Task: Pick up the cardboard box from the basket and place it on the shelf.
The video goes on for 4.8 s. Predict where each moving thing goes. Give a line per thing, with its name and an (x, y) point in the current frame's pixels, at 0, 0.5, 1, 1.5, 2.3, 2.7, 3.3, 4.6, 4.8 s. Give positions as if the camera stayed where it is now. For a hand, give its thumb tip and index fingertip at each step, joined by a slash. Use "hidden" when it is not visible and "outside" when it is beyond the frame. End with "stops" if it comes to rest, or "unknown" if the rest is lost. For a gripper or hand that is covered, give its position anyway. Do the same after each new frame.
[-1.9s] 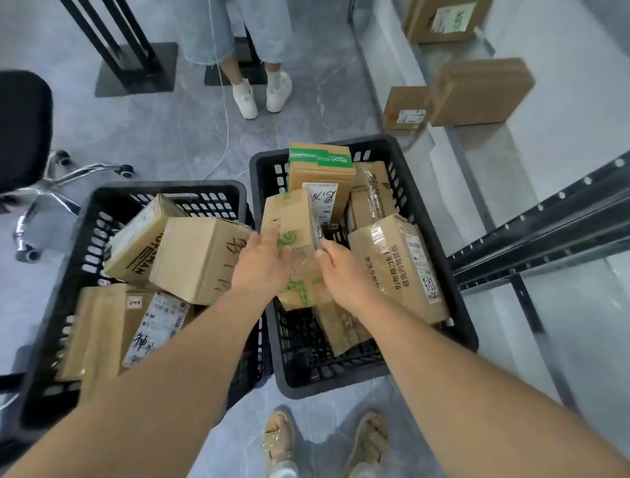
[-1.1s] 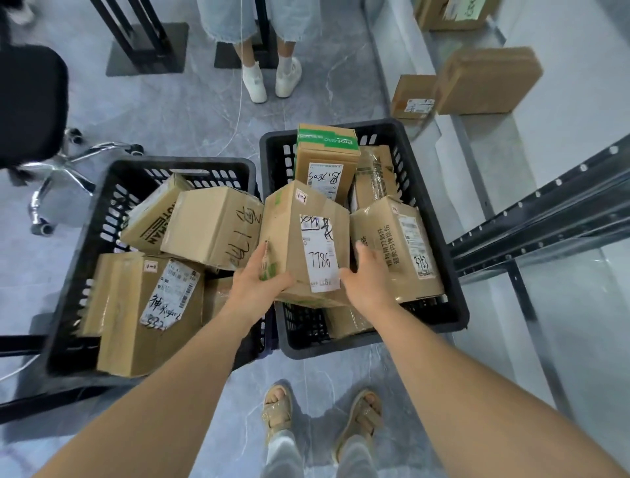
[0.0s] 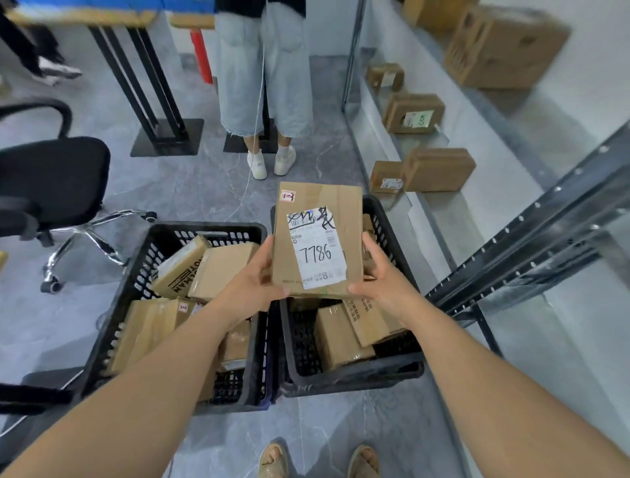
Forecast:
cardboard box labeled 7786: (318, 239) (372, 197) (556, 173) hidden hidden hidden hidden hidden hidden
left hand: (289, 294)/(274, 234) (323, 260)/(314, 177) (426, 261)/(444, 121) unknown
right hand: (347, 290)/(362, 232) (390, 276)/(439, 193) (550, 314)/outside unknown

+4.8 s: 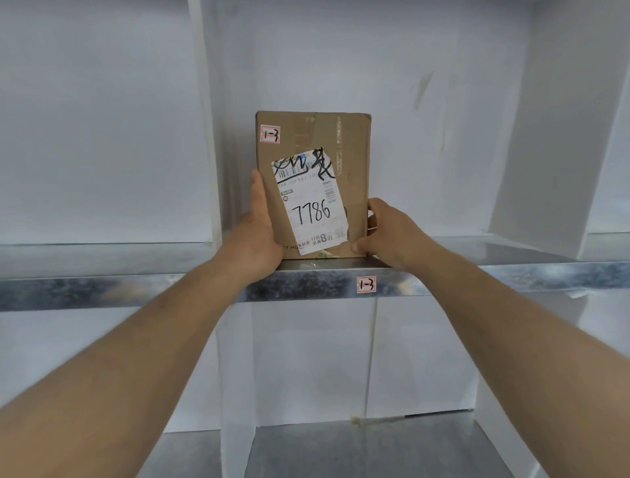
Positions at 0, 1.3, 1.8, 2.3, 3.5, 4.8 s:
left hand: (287, 240)/(253, 165) outside unknown
right hand: (353, 247)/(353, 208) outside unknown

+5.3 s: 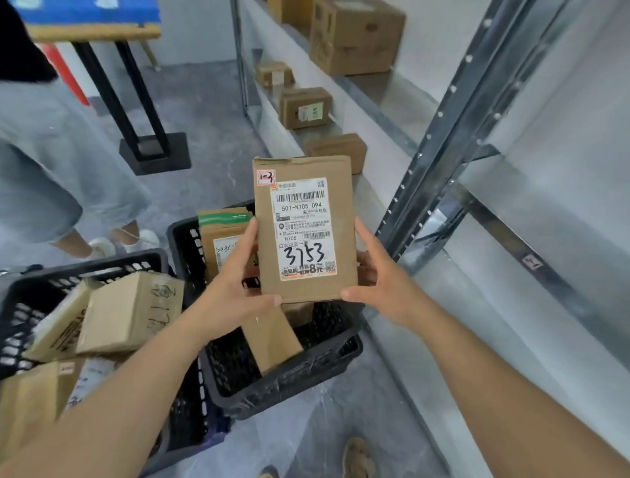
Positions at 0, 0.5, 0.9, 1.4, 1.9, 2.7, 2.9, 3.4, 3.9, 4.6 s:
cardboard box labeled 3753: (306, 230) (426, 228) outside hidden hidden hidden hidden hidden hidden hidden
left hand: (279, 298)/(252, 217) (381, 343)/(363, 206) outside unknown
right hand: (337, 294)/(352, 213) (472, 353)/(541, 231) outside unknown

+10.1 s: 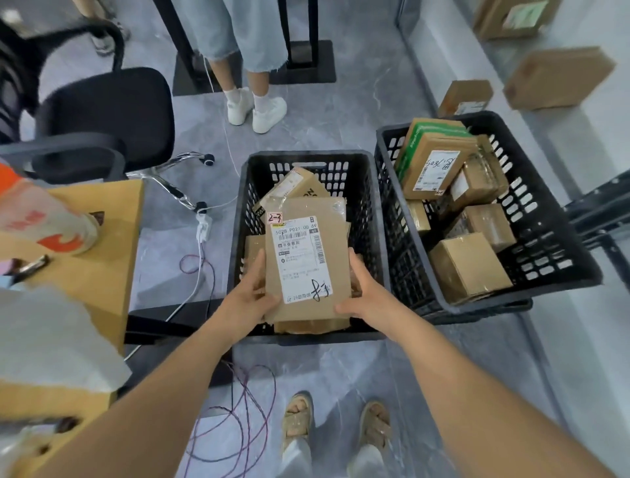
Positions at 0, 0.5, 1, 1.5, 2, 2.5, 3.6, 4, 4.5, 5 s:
taped cardboard box with 2-3 sticker: (307, 259) (361, 215) outside hidden hidden hidden hidden hidden hidden hidden
left hand: (280, 297)/(264, 248) (320, 292)/(307, 195) (519, 371)/(616, 178) unknown
right hand: (331, 308)/(343, 244) (390, 300)/(422, 213) outside unknown

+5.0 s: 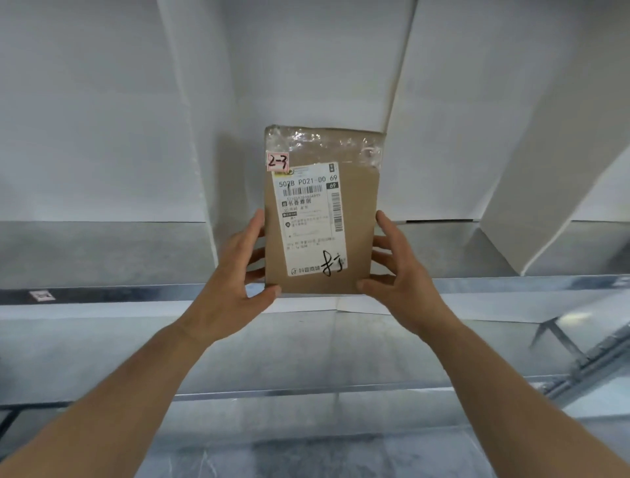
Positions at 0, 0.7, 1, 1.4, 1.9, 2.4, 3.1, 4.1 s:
taped cardboard box with 2-3 sticker: (322, 211) (309, 205) (306, 200) (306, 200) (306, 200) (306, 200) hidden hidden
left hand: (281, 287)/(260, 211) (274, 259)/(248, 195) (276, 267)/(238, 205) (276, 363)/(248, 320) outside unknown
right hand: (357, 283)/(377, 213) (340, 260)/(343, 216) (347, 259)/(357, 224) (341, 361)/(334, 325) outside/(224, 445) unknown

